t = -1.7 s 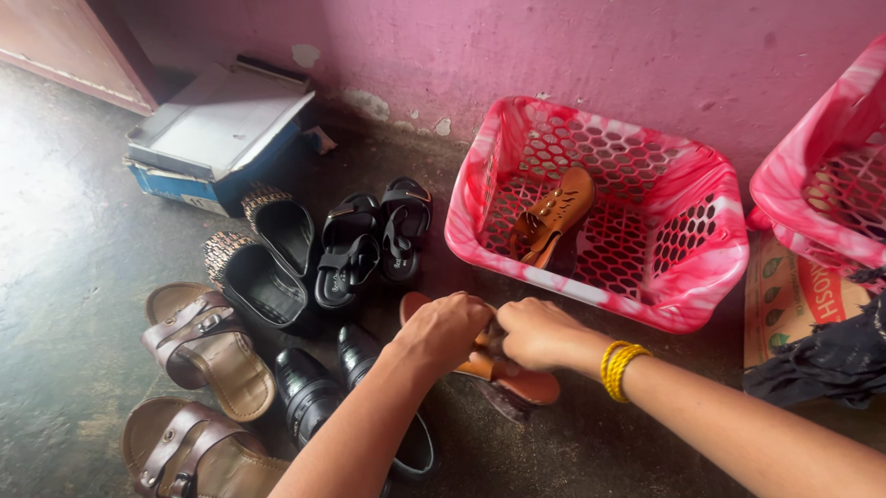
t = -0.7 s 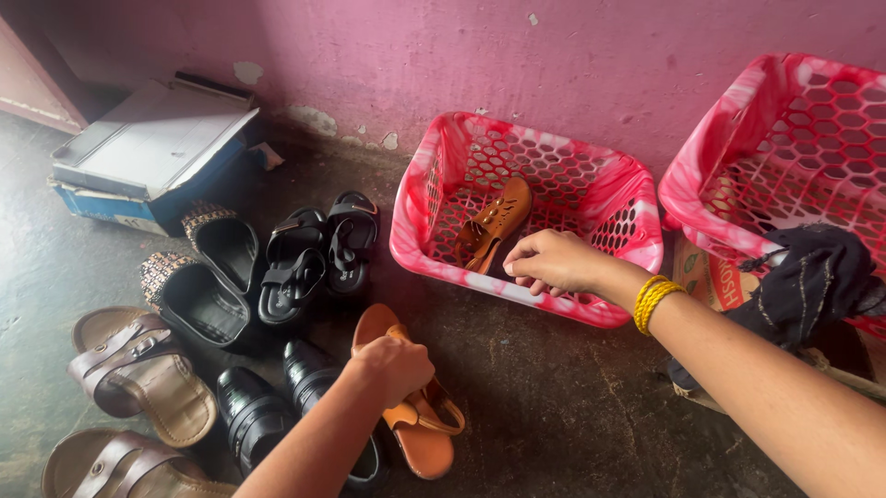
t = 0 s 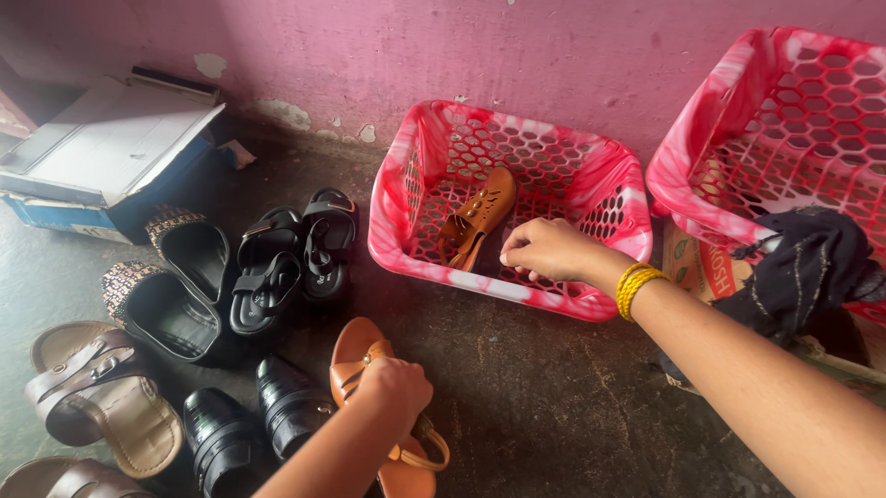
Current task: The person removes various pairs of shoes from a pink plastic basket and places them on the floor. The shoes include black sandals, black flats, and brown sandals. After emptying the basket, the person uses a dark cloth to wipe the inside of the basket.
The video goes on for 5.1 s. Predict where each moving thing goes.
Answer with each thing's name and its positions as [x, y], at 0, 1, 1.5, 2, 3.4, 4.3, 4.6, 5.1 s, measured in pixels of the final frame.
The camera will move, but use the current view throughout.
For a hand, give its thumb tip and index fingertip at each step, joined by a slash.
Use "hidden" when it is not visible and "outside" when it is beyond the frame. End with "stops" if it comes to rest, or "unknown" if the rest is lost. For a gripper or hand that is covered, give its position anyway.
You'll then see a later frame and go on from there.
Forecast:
tan strappy heeled sandal: [383, 412] [384, 419] [384, 419] [384, 419] [384, 419] [386, 415] [368, 411] [349, 408]
tan strappy heeled sandal: [478, 219] [469, 225] [485, 225] [562, 234] [553, 381] [471, 375] [469, 380] [479, 357]
left hand: [392, 434]/[398, 414] [424, 329]/[424, 295] [427, 320]/[424, 305] [427, 348]/[420, 316] [472, 328]/[496, 313] [405, 395]/[396, 363] [412, 383]/[391, 369] [367, 384]/[348, 374]
right hand: [505, 259]/[507, 258] [456, 276]/[442, 266] [466, 273]/[468, 267] [584, 187]/[575, 183] [553, 316]/[564, 297] [522, 372]/[511, 367] [493, 380]/[481, 366] [493, 372]/[464, 337]

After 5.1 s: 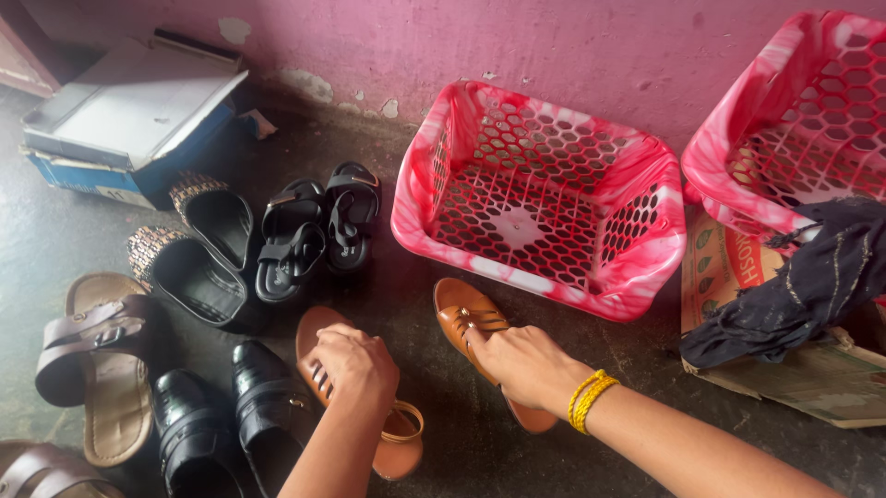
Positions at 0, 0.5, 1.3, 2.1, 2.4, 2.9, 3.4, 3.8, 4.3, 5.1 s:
tan strappy heeled sandal: [357, 393] [362, 340] stops
tan strappy heeled sandal: [493, 351] [416, 345] [436, 362] stops
dark cloth: [806, 288] [806, 288] [806, 288] [806, 288] [753, 312] [791, 259] [701, 141] [627, 190] [636, 187] [459, 235]
left hand: [375, 370]/[356, 359] [349, 319]/[334, 280] [461, 296]/[484, 241] [494, 306]/[511, 246] [556, 293]/[584, 223] [697, 297]/[724, 218] [702, 152]/[686, 142] [677, 114]/[684, 118] [495, 199]/[494, 204] [426, 207]/[442, 192]
right hand: [505, 366]/[477, 328] [460, 368]/[410, 346] [578, 300]/[558, 289] [659, 250]/[626, 225] [837, 220]/[874, 167] outside outside [701, 246]/[693, 184] [711, 156]/[698, 138] [599, 225]/[591, 213]

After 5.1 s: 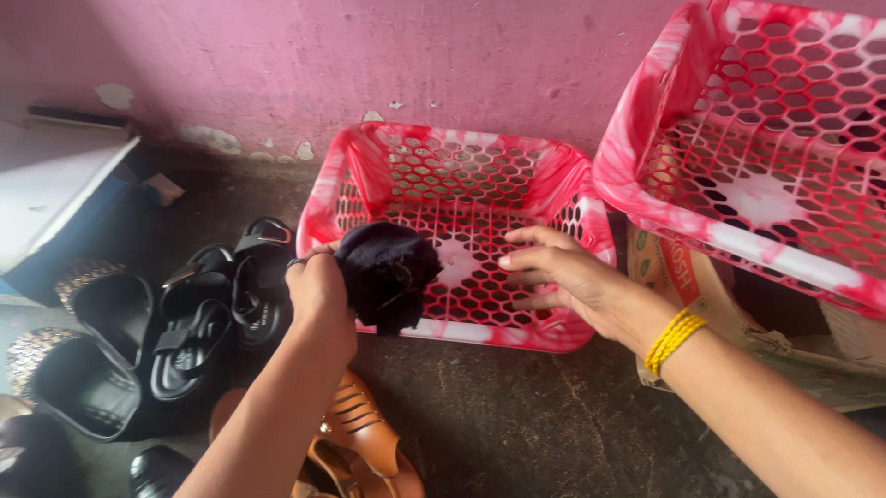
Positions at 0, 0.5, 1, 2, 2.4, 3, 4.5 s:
dark cloth: [385, 274] [484, 266] [481, 255] [519, 272] [466, 312] [480, 317] [604, 310]
left hand: [332, 261]/[348, 241] [406, 281]/[410, 276] [459, 253]/[447, 244] [410, 280]/[387, 247] [385, 336]/[391, 314] [386, 334]/[388, 321] [402, 341]/[404, 311]
right hand: [508, 257]/[504, 240] [512, 221]/[500, 218] [521, 219]/[503, 216] [532, 283]/[529, 239] [463, 332]/[450, 282] [491, 346]/[481, 342] [615, 319]/[601, 290]

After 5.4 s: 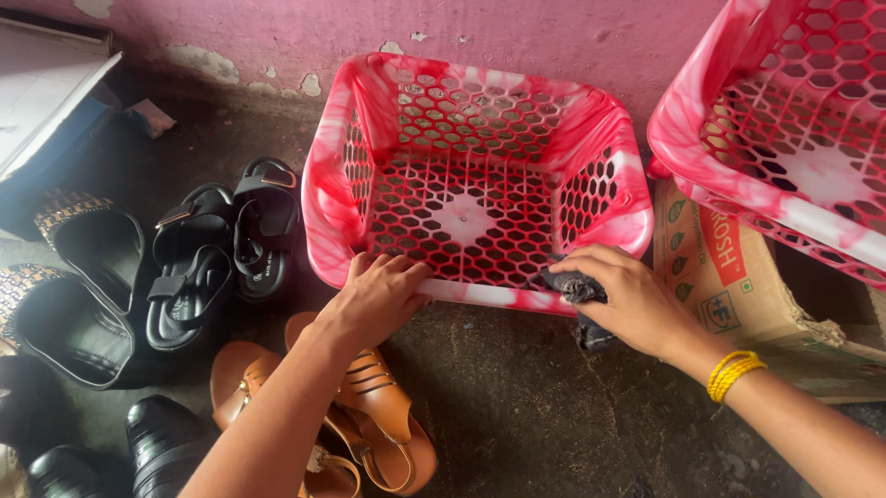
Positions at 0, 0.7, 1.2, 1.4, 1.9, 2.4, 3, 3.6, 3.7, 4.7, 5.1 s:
dark cloth: [580, 297] [527, 300] [527, 295] [528, 298] [559, 286] [558, 288] [557, 292] [552, 290] [552, 292] [561, 288] [563, 288]
left hand: [425, 300]/[427, 270] [448, 303]/[448, 274] [448, 304]/[450, 279] [448, 307]/[449, 282] [449, 305]/[449, 278] [447, 307]/[447, 287] [443, 307]/[445, 290] [447, 304]/[450, 289] stops
right hand: [579, 305]/[556, 268] [529, 317]/[517, 279] [519, 306]/[508, 284] [515, 314]/[513, 286] [520, 316]/[510, 283] [519, 321]/[509, 289] [528, 319]/[521, 281] stops

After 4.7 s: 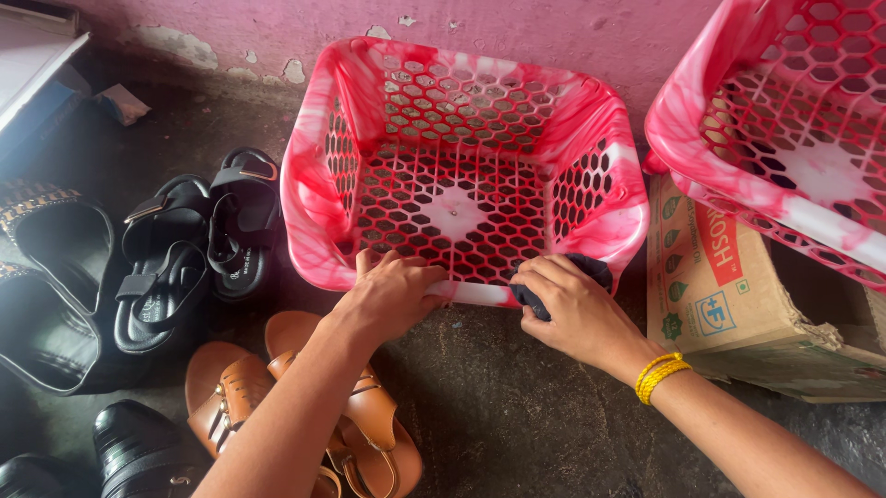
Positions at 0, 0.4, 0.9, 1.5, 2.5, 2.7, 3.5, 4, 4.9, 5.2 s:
dark cloth: [558, 282] [560, 282] [543, 283] [639, 286] [645, 315] [645, 286] [640, 298] [644, 301] [625, 324] [649, 280]
left hand: [443, 302]/[445, 278] [442, 301]/[443, 276] [433, 303]/[438, 269] [432, 296]/[433, 262] [482, 300]/[475, 275] [511, 314]/[501, 267] [514, 306]/[509, 287] stops
right hand: [524, 313]/[518, 279] [522, 313]/[517, 281] [481, 298]/[477, 256] [653, 331]/[618, 289] [661, 275]/[671, 270] [654, 249]/[660, 249] [646, 261]/[649, 261] [644, 262]/[649, 261] [632, 277]/[631, 274] [669, 247]/[667, 241]

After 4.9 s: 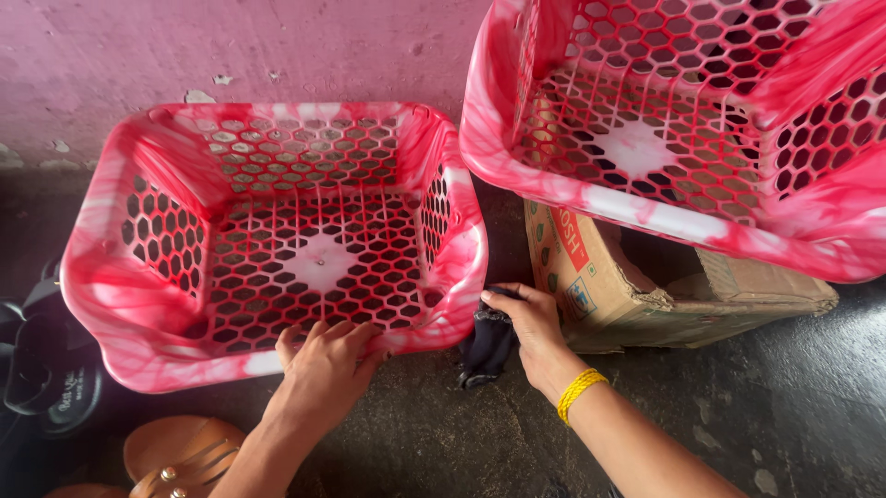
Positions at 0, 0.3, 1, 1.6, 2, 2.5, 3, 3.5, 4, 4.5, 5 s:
dark cloth: [489, 340] [495, 297] [482, 316] [454, 290] [382, 370] [379, 344] [435, 330] [424, 339] [458, 349] [455, 303] [477, 298]
left hand: [380, 354]/[376, 327] [379, 353]/[377, 328] [376, 353]/[373, 327] [374, 351]/[368, 335] [362, 351]/[361, 302] [365, 304]/[357, 271] [453, 300]/[434, 268] [476, 292]/[452, 270] [468, 289]/[458, 271] [431, 250]/[420, 248] [407, 323]/[379, 280]
right hand: [485, 295]/[485, 291] [502, 264]/[502, 257] [482, 275]/[489, 272] [452, 290]/[452, 290] [393, 309]/[397, 301] [501, 236]/[485, 220] [504, 285]/[470, 266] [505, 298]/[472, 269] [507, 305]/[477, 280] [477, 292]/[472, 261] [494, 279]/[473, 256]

